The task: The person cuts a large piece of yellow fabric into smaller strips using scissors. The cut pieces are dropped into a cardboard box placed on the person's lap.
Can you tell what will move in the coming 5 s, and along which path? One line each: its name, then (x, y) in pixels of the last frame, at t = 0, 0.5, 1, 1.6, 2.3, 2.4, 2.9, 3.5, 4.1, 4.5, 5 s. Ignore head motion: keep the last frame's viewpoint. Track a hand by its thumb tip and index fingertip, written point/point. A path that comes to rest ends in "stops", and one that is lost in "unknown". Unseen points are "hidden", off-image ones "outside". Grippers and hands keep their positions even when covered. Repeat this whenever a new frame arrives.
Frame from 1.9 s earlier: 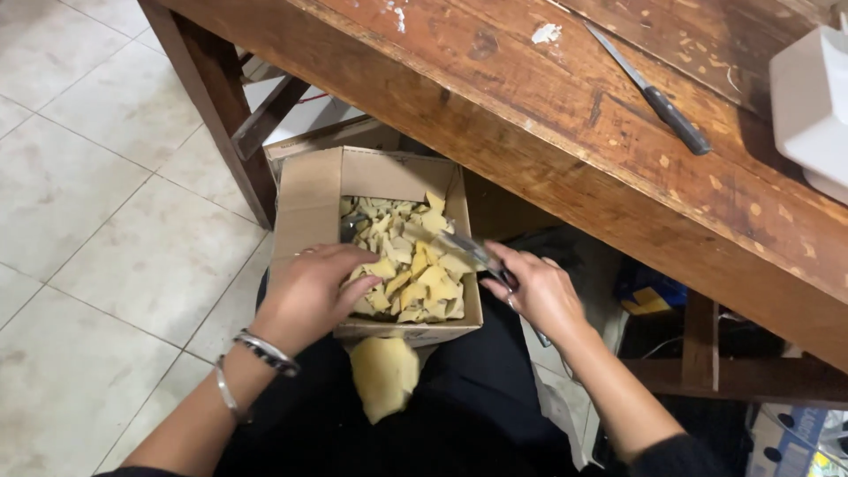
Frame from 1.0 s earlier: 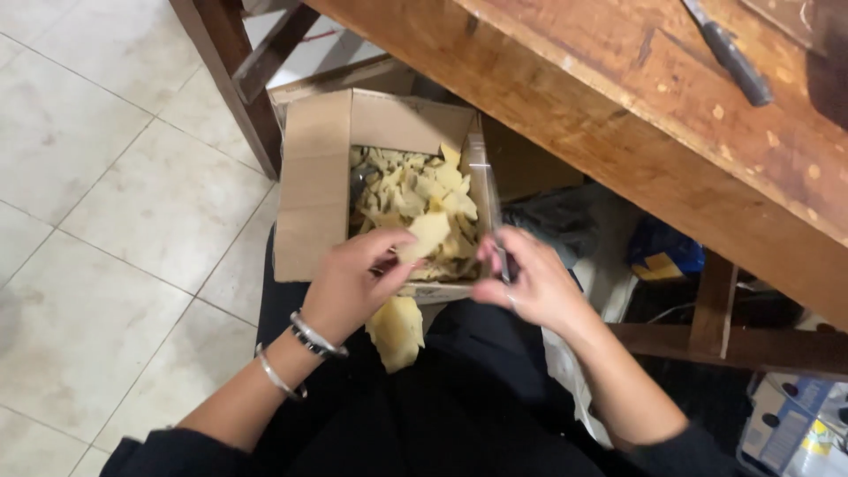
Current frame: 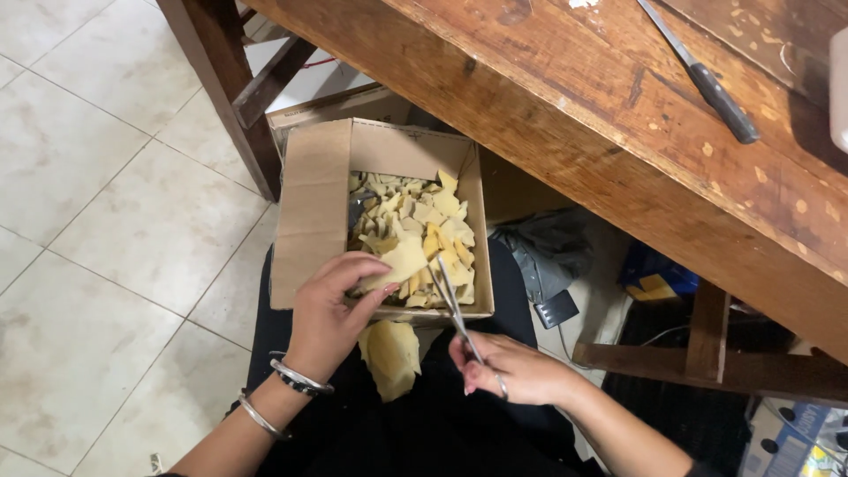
metal scissors: (456, 315) (448, 310) (444, 307) (437, 314) (510, 311) (505, 313) (527, 332) (503, 248) (482, 243) (467, 284) (449, 290)
large yellow fabric piece: (391, 358) (391, 358) (391, 358) (391, 358) (394, 354) (398, 355) (420, 371) (416, 254) (413, 253) (390, 248) (400, 277)
left hand: (394, 288)/(390, 272) (393, 290)/(392, 274) (400, 290)/(407, 278) (412, 291)/(416, 287) (409, 398)/(375, 333) (417, 411)/(391, 327) (406, 411)/(423, 347) (405, 292)/(368, 207) (413, 314)/(380, 193) (396, 276)/(359, 198) (403, 281)/(391, 243)
right hand: (463, 367)/(462, 372) (444, 358)/(463, 362) (436, 355)/(455, 361) (435, 362)/(451, 366) (518, 363)/(485, 364) (515, 374)/(484, 368) (535, 402)/(493, 368) (467, 293)/(475, 248) (455, 280)/(457, 293) (446, 358)/(476, 293) (432, 358)/(478, 320)

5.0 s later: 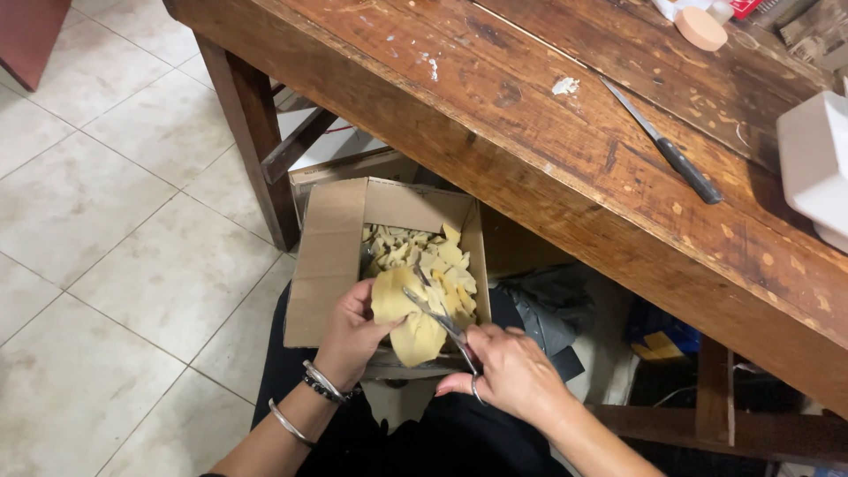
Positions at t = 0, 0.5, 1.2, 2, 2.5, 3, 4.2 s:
metal scissors: (453, 329) (445, 337) (488, 296) (500, 304) (438, 256) (478, 290) (454, 359)
large yellow fabric piece: (408, 314) (396, 313) (374, 308) (315, 328) (323, 335) (383, 280) (399, 325)
left hand: (411, 318)/(401, 283) (398, 320)/(387, 290) (374, 315)/(354, 282) (312, 341)/(291, 307) (323, 345)/(299, 310) (403, 325)/(368, 239) (401, 335)/(386, 288)
right hand: (437, 393)/(480, 358) (437, 388)/(460, 389) (472, 331)/(491, 312) (493, 348)/(530, 345) (438, 282)/(460, 280) (463, 358)/(465, 311) (443, 423)/(452, 383)

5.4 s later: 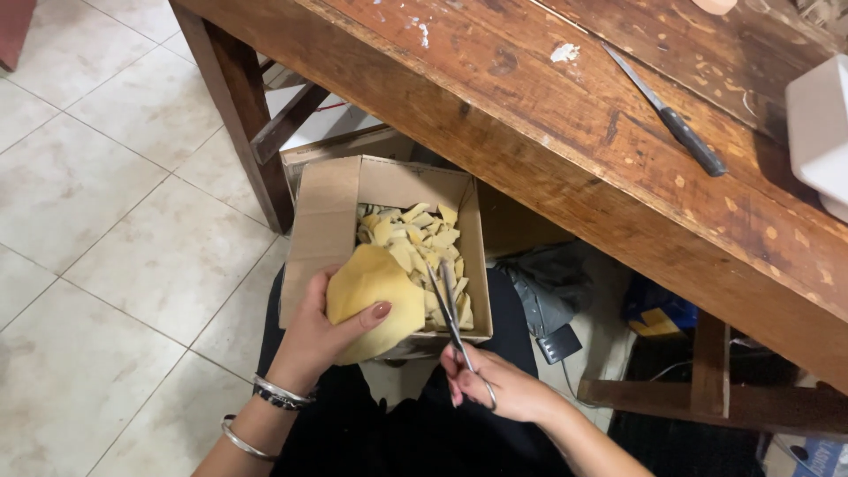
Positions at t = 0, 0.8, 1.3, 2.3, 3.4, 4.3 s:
metal scissors: (453, 331) (434, 337) (447, 341) (439, 347) stops
large yellow fabric piece: (375, 302) (381, 305) (374, 303) (386, 313) (386, 318) (394, 331)
left hand: (383, 309)/(355, 274) (390, 314)/(360, 281) (385, 312)/(348, 288) (396, 322)/(382, 288) (389, 324)/(392, 295) (403, 338)/(393, 296)
right hand: (457, 380)/(456, 378) (414, 380)/(439, 378) (435, 401)/(450, 375) (425, 394)/(437, 372) (414, 395)/(439, 378) (420, 402)/(444, 348)

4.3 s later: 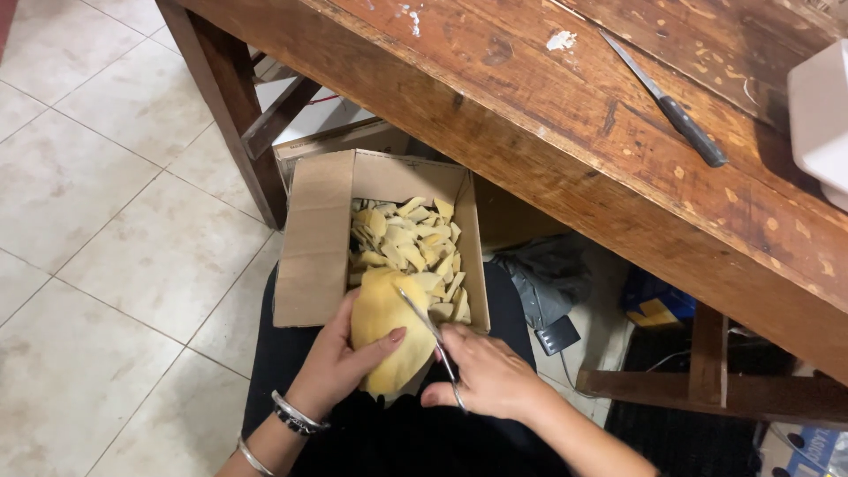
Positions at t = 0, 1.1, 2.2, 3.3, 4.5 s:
left hand: (399, 335)/(389, 293) (390, 334)/(388, 298) (390, 320)/(383, 294) (393, 319)/(403, 301) (383, 344)/(387, 295)
right hand: (418, 400)/(442, 345) (412, 392)/(438, 384) (419, 388)/(444, 379) (435, 388)/(447, 384) (425, 397)/(433, 377)

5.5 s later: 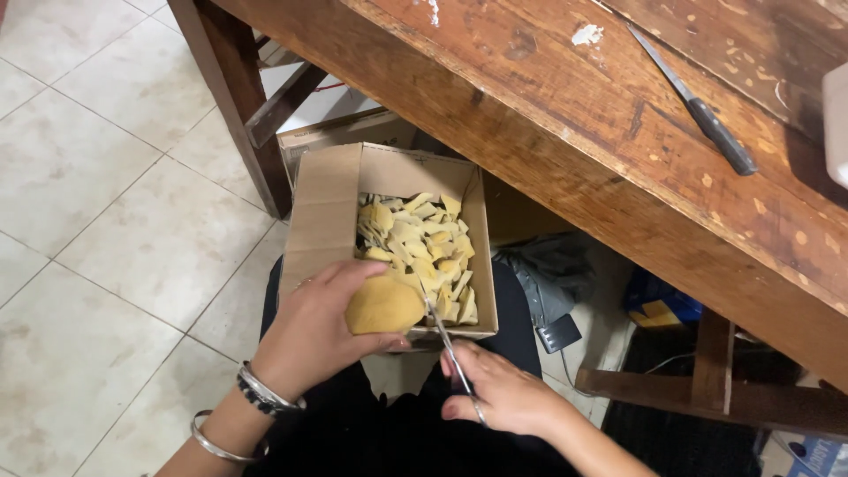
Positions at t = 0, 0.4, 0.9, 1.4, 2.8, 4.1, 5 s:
metal scissors: (448, 344) (430, 340) (454, 332) (430, 341) (433, 338) (439, 346) (453, 332)
large yellow fabric piece: (386, 305) (393, 312) (393, 317) (390, 325) (390, 318) stops
left hand: (403, 346)/(386, 268) (391, 337)/(391, 296) (401, 350)/(386, 288) (386, 345)/(391, 306) (389, 345)/(383, 290) (386, 344)/(375, 299) (396, 339)/(380, 293)
right hand: (440, 409)/(450, 378) (417, 390)/(443, 380) (459, 378)/(464, 385) (427, 395)/(445, 380) (423, 392)/(450, 380) (434, 401)/(462, 387) (458, 387)/(479, 382)

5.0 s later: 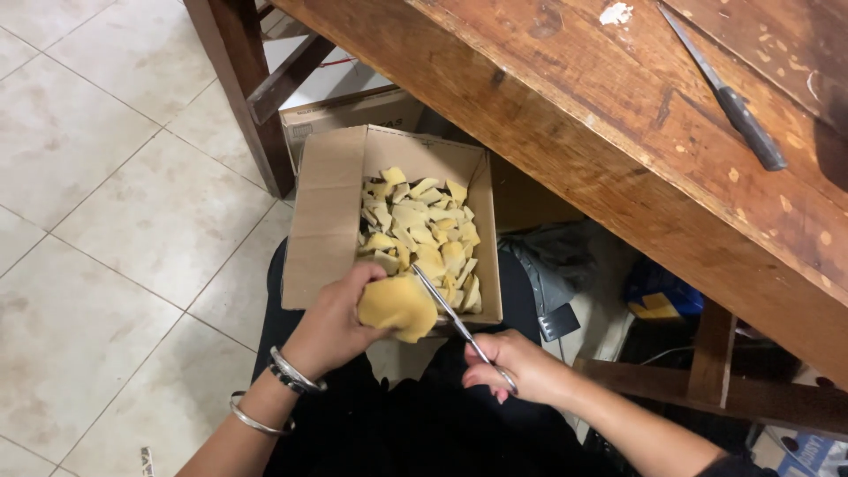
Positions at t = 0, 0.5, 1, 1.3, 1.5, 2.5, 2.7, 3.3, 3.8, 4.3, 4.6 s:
metal scissors: (457, 322) (485, 298) (473, 280) (474, 290) (469, 325) (432, 327) (435, 325) (445, 328) (436, 322) (442, 338) (434, 329)
large yellow fabric piece: (398, 306) (397, 293) (406, 314) (407, 304) (379, 284) (384, 288) (383, 287) (399, 309) (389, 294) (398, 308) (390, 297)
left hand: (399, 328)/(384, 280) (413, 329)/(387, 253) (368, 320)/(401, 261) (418, 326)/(405, 276) (386, 308)/(366, 256) (400, 302)/(380, 270) (398, 302)/(375, 268) (419, 330)/(401, 278) (406, 306)/(386, 269) (409, 330)/(404, 285) (404, 315)/(396, 269)
right hand: (461, 378)/(481, 374) (459, 368)/(456, 303) (439, 338)/(432, 283) (447, 342)/(443, 279) (448, 381)/(447, 348) (418, 376)/(439, 380) (427, 375)/(437, 384) (419, 398)/(457, 343) (425, 376)/(455, 374) (430, 404)/(443, 361) (414, 381)/(442, 371)

